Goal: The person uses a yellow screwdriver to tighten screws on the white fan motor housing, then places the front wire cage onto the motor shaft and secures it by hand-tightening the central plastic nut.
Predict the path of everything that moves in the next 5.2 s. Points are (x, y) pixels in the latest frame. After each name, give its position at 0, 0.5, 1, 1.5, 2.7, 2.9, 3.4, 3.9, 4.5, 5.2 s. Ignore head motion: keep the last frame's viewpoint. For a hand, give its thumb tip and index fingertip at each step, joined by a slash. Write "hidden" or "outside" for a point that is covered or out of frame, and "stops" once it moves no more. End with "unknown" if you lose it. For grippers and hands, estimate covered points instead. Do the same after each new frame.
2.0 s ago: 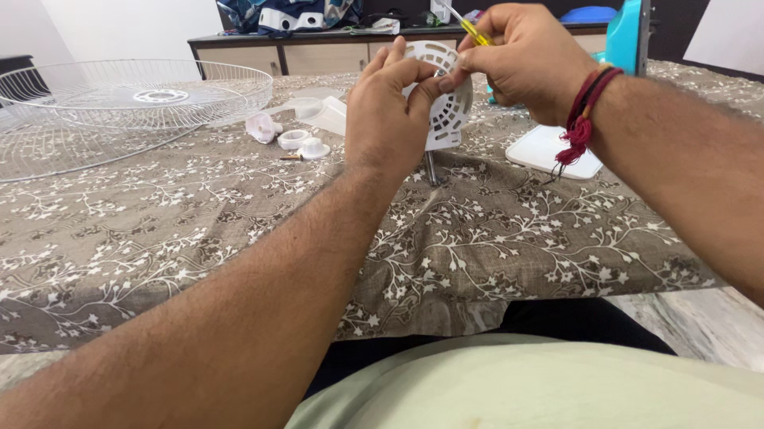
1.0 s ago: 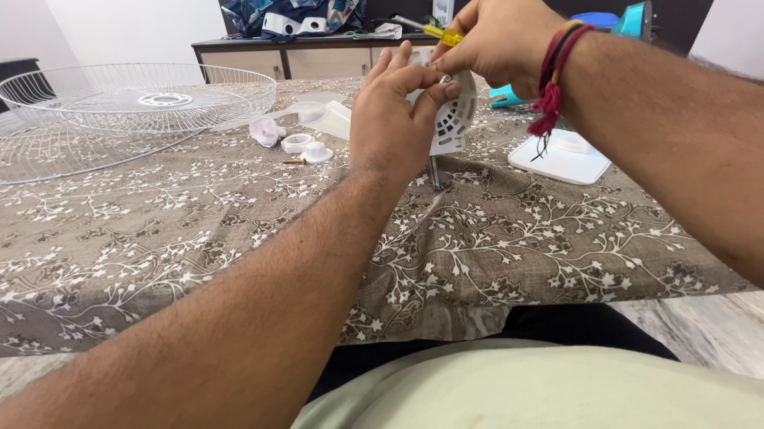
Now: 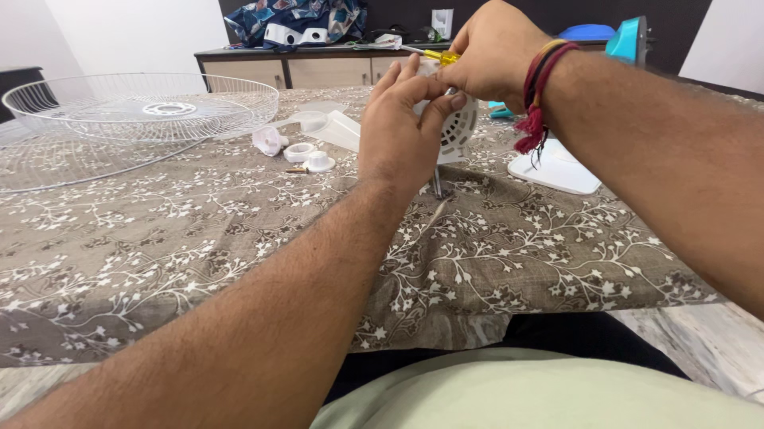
yellow screwdriver: (442, 56) (447, 55) (450, 44) (447, 44) (469, 70) (466, 75) (462, 77) (455, 71) (447, 71) (452, 65)
left hand: (458, 99)/(448, 97) (459, 98)/(449, 97) (464, 104)/(455, 100) (467, 106)/(456, 94) (466, 103)/(455, 101) (468, 103)/(456, 99) (469, 103)/(454, 102) (471, 103)/(457, 101) (473, 101)/(459, 103) (464, 104)/(453, 104)
right hand: (440, 82)/(457, 79) (441, 82)/(457, 77) (450, 80)/(460, 67) (449, 83)/(451, 69) (486, 71)/(495, 63) (483, 72)/(495, 60) (478, 78)/(491, 65) (458, 57)/(477, 40) (452, 44)/(470, 46) (449, 43)/(479, 46)

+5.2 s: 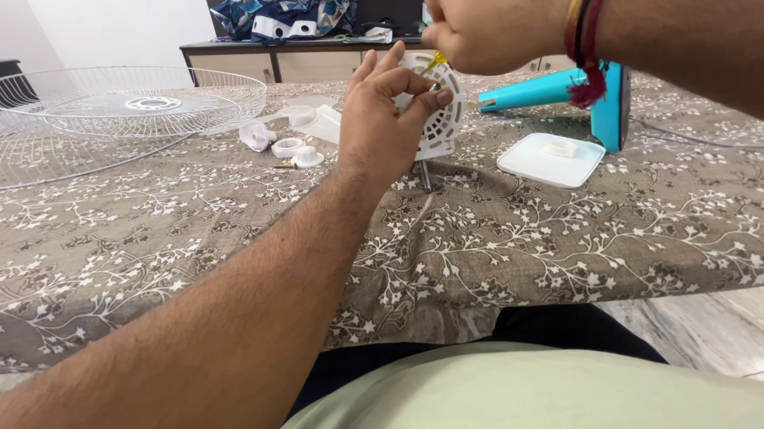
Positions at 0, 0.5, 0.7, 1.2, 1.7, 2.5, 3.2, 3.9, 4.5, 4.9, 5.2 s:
yellow screwdriver: (437, 58) (437, 52) (441, 49) (440, 45) (433, 54) (444, 40) (447, 29) (449, 42) (444, 56) stops
left hand: (449, 99)/(438, 98) (449, 99)/(439, 97) (449, 97)/(438, 96) (448, 101)/(436, 97) (452, 97)/(439, 95) (455, 97)/(442, 97) (460, 98)/(446, 99) (459, 101)/(445, 104) (470, 100)/(451, 98) (468, 96)/(451, 99) (464, 98)/(448, 99)
right hand: (434, 37)/(463, 40) (415, 42)/(424, 25) (447, 53)/(459, 41) (457, 58)/(455, 35) (426, 45)/(424, 31) (463, 46)/(475, 36) (510, 11)/(500, 30) (453, 56)/(462, 38) (439, 55)/(437, 34) (449, 40)/(478, 45) (468, 50)/(466, 42)

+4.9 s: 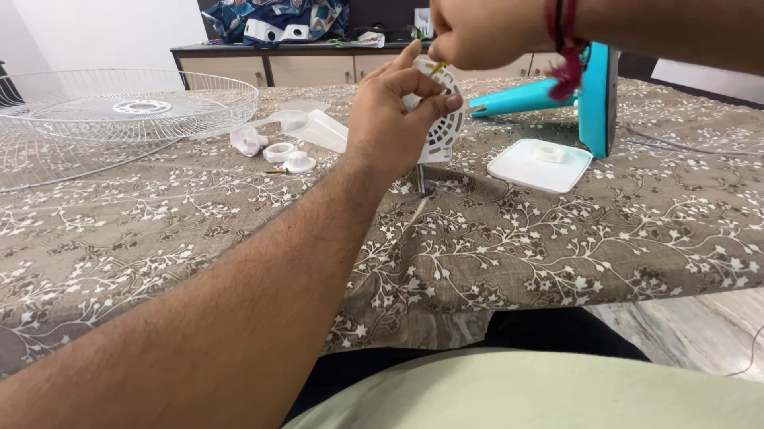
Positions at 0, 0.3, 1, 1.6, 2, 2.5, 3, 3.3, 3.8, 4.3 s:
yellow screwdriver: (439, 67) (439, 68) (445, 62) (450, 61) (487, 82) (436, 114) (425, 126) (432, 136) (446, 138) (441, 137)
white fan motor housing: (427, 110) (425, 109) (423, 113) (429, 114) (422, 110) (395, 118) (381, 133) (385, 144) stops
left hand: (460, 103)/(443, 106) (456, 106)/(440, 106) (455, 106)/(438, 104) (467, 109)/(450, 111) (454, 104)/(444, 102) (373, 104)/(364, 61) (360, 147)/(349, 107) (374, 167)/(360, 128) (378, 175)/(365, 79) (377, 167)/(360, 95)
right hand: (441, 49)/(469, 54) (460, 59)/(458, 52) (446, 50)/(460, 56) (448, 50)/(463, 55) (469, 69)/(477, 87) (404, 98)/(408, 116) (396, 138)/(396, 144) (416, 161)/(418, 167) (430, 164)/(435, 172) (430, 153)/(445, 174)

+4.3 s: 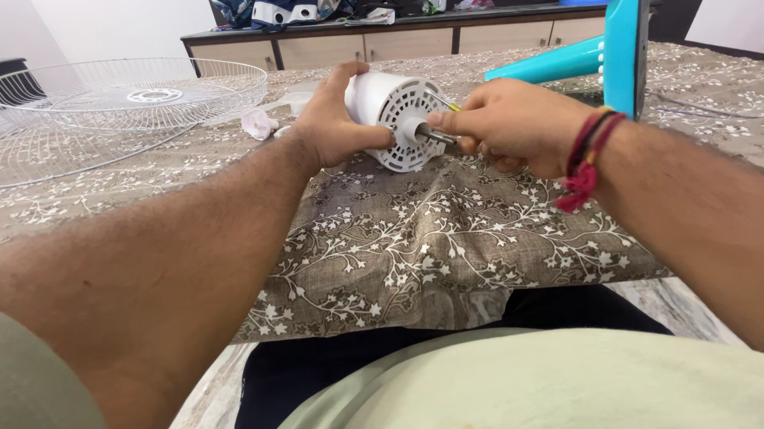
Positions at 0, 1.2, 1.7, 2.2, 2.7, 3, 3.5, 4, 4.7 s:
yellow screwdriver: (454, 107) (444, 123) (458, 151) (450, 131) (444, 145) (442, 142) (441, 143) (440, 140) (436, 132)
left hand: (387, 143)/(367, 68) (386, 146)/(343, 97) (387, 147)/(340, 99) stops
right hand: (443, 125)/(459, 147) (434, 136)/(430, 151) (435, 134)/(432, 154) (444, 138)/(449, 128) (431, 147)/(436, 135) (429, 144)/(435, 137) (427, 142)/(435, 136) (428, 140)/(436, 136) (429, 136)/(429, 131)

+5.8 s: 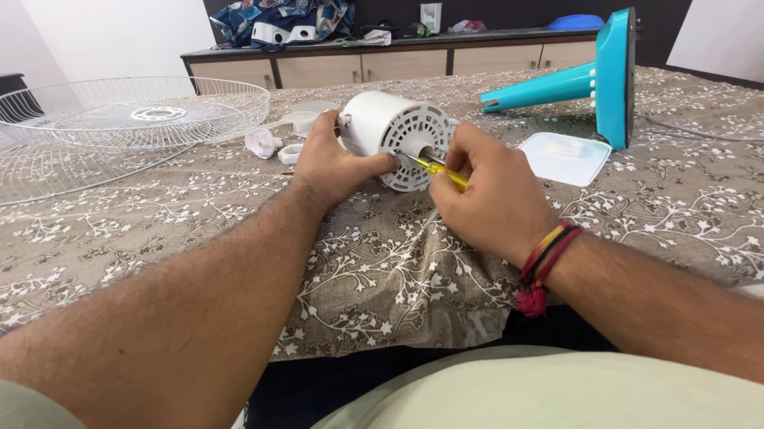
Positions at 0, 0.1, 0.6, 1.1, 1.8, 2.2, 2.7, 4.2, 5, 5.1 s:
yellow screwdriver: (439, 170) (443, 172) (441, 170) (423, 167) (418, 168) (435, 174) (415, 169) (415, 165) hidden hidden
right hand: (438, 174)/(456, 167) (439, 176)/(455, 178) (443, 182)/(454, 171) (432, 158)/(442, 161) (425, 160)/(426, 176) (433, 182)/(440, 176) (425, 178)/(424, 188) (427, 167)/(406, 161) (433, 173)/(406, 166) (429, 171)/(401, 166)

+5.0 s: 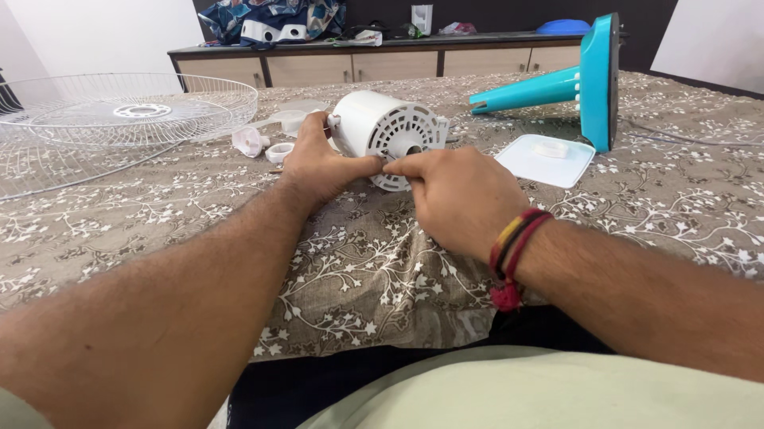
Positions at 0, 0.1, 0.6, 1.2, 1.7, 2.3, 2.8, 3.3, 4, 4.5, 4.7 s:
yellow screwdriver: hidden hidden hidden (467, 144) (436, 143) (470, 134) (450, 147) (445, 163) (440, 164) stops
white fan motor housing: (387, 138) (387, 137) (386, 138) (391, 137) (397, 137) stops
left hand: (381, 167)/(327, 113) (383, 167)/(330, 117) (381, 167)/(330, 115) (382, 168)/(331, 113) (390, 167)/(355, 99) (396, 160)/(354, 103) (389, 159)/(354, 93) (394, 149)/(370, 95) (395, 97)/(399, 92) (398, 97)/(416, 103) (410, 101)/(412, 105)
right hand: (418, 174)/(392, 167) (414, 173)/(387, 166) (414, 169)/(385, 159) (454, 131)/(439, 124) (426, 154)/(421, 174) (449, 138)/(445, 161) (449, 158)/(440, 162) (450, 174)/(449, 162) (447, 175)/(445, 167) (445, 166)/(443, 172) (445, 162)/(441, 172)

